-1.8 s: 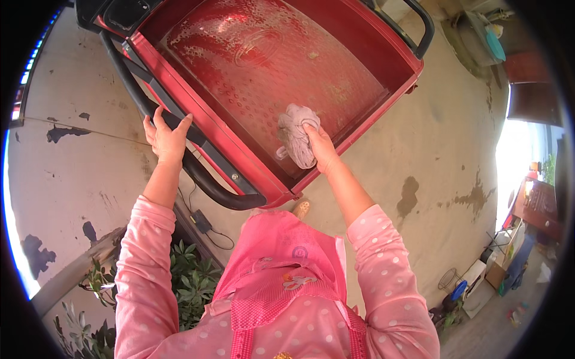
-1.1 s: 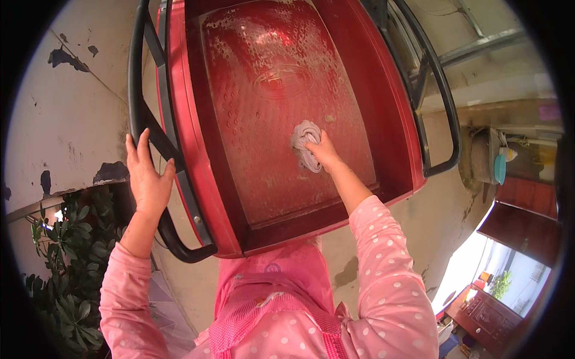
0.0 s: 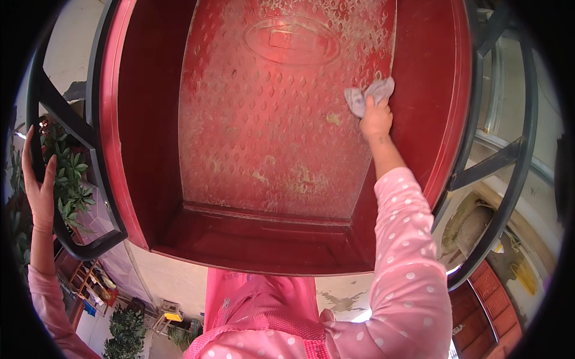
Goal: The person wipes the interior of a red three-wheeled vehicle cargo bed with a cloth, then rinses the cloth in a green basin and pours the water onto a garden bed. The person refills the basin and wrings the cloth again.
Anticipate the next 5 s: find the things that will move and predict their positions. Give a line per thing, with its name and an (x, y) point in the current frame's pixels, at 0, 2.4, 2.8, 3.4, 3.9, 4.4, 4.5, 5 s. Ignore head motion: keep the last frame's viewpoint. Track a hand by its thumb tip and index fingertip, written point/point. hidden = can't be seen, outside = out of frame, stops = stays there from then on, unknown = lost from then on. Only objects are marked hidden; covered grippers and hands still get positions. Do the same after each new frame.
pale purple cloth: (368, 95) (330, 227) (179, 229) (229, 224) (239, 214) (249, 110) (252, 106) (230, 162)
right hand: (369, 114)/(370, 98) (320, 229)/(324, 219) (180, 238)/(184, 232) (225, 233)/(232, 224) (231, 225)/(237, 213) (241, 82)/(254, 67) (238, 73)/(261, 49) (201, 178)/(194, 170)

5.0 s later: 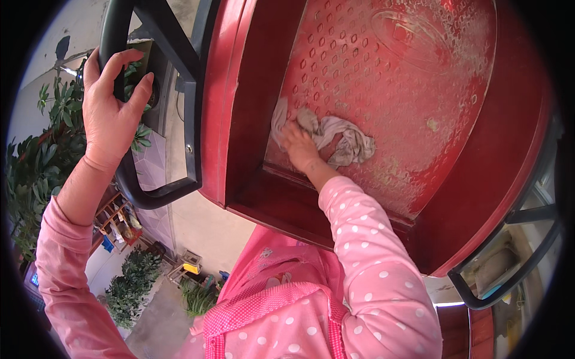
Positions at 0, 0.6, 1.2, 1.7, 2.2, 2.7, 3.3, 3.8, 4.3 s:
pale purple cloth: (325, 135) (352, 131) (371, 165) (435, 108) (478, 92) (388, 182) (406, 188) (388, 186) (387, 186)
left hand: (145, 75)/(138, 54) (146, 67)/(140, 46) (141, 66)/(137, 49) (125, 69)/(122, 53) (127, 69)/(125, 53) (133, 68)/(128, 51) (142, 61)/(136, 46) (141, 59)/(136, 44) (136, 66)/(131, 51)
right hand: (291, 142)/(284, 132) (348, 149)/(348, 130) (380, 176)/(376, 161) (423, 127)/(433, 114) (471, 86)/(477, 81) (393, 192)/(390, 184) (401, 193)/(410, 183) (395, 185)/(405, 189) (375, 188)/(402, 198)

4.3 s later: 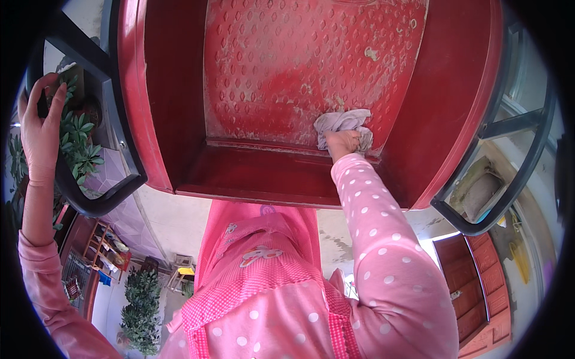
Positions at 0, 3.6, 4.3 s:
pale purple cloth: (341, 127) (326, 123) (386, 292)
left hand: (58, 89)/(52, 78) (61, 79)/(53, 68) (121, 45)/(104, 18)
right hand: (329, 132)/(361, 136) (323, 146)/(318, 144) (393, 298)/(403, 279)

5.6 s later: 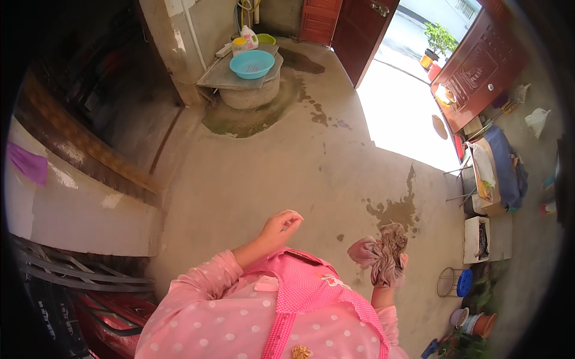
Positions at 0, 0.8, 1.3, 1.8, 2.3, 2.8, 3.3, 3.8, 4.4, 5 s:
pale purple cloth: (381, 253) (383, 91) (388, 64) (389, 47) (410, 52) (420, 49) (420, 39) (395, 18) outside outside
left hand: (298, 224)/(300, 222) (329, 86)/(331, 88) (358, 49)/(358, 52) (364, 38)/(365, 42) (391, 43)/(391, 46) (415, 45)/(415, 47) (414, 36)/(414, 38) (391, 17)/(390, 18) (355, 2)/(354, 3) outside
right hand: (403, 255)/(387, 239) (392, 88)/(386, 85) (399, 64)/(394, 60) (393, 45)/(388, 45) (414, 52)/(407, 49) (423, 50)/(417, 48) (423, 40)/(419, 38) (397, 17)/(393, 16) outside outside

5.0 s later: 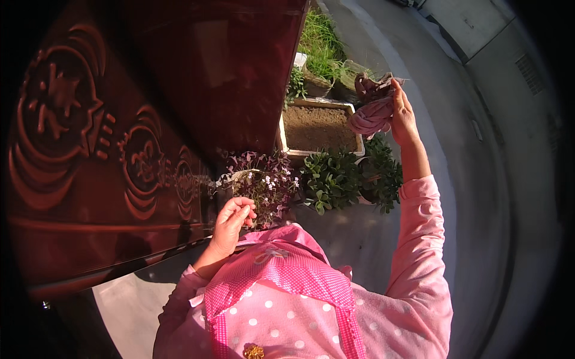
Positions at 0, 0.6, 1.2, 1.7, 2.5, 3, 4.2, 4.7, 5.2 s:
pale purple cloth: (374, 106) (350, 85) (346, 63) (348, 73) (352, 109) (237, 334) outside (86, 336) (57, 319)
left hand: (246, 207)/(250, 203) (274, 173)/(276, 170) (280, 158)/(284, 160) (288, 160)/(292, 163) (289, 225)/(291, 221) (252, 337)/(211, 338) outside (87, 349)/(86, 348) (58, 322)/(59, 318)
right hand: (399, 90)/(391, 80) (368, 43)/(368, 49) (369, 36)/(367, 40) (374, 40)/(369, 40) (365, 82)/(357, 82) outside outside/(99, 357) (71, 325)/(76, 331) (47, 306)/(50, 311)

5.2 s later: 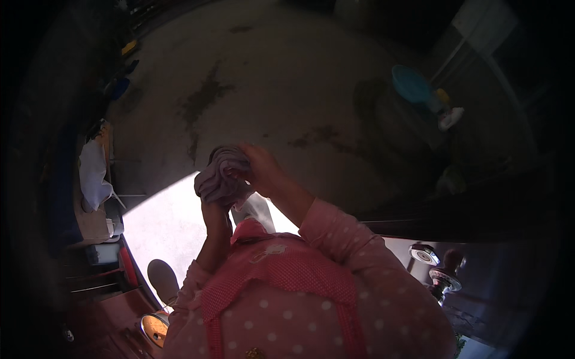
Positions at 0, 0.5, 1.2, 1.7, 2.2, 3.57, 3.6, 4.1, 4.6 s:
pale purple cloth: (223, 177) (344, 78) (454, 160) (480, 177) (480, 177) (448, 191) (450, 191) (440, 191) (448, 183)
left hand: (222, 186)/(223, 176) (338, 83)/(342, 82) (438, 151)/(437, 155) (476, 161)/(474, 165) (472, 168)/(467, 163) (444, 182)/(443, 187) (445, 181)/(444, 185) (443, 179)/(435, 184) (444, 180)/(447, 180)
right hand: (244, 140)/(231, 148) (377, 60)/(366, 61) (478, 162)/(476, 163) (500, 184)/(497, 183) (476, 197)/(475, 198) (454, 185)/(451, 185) (456, 185)/(453, 184) (440, 198)/(446, 192) (450, 182)/(449, 183)

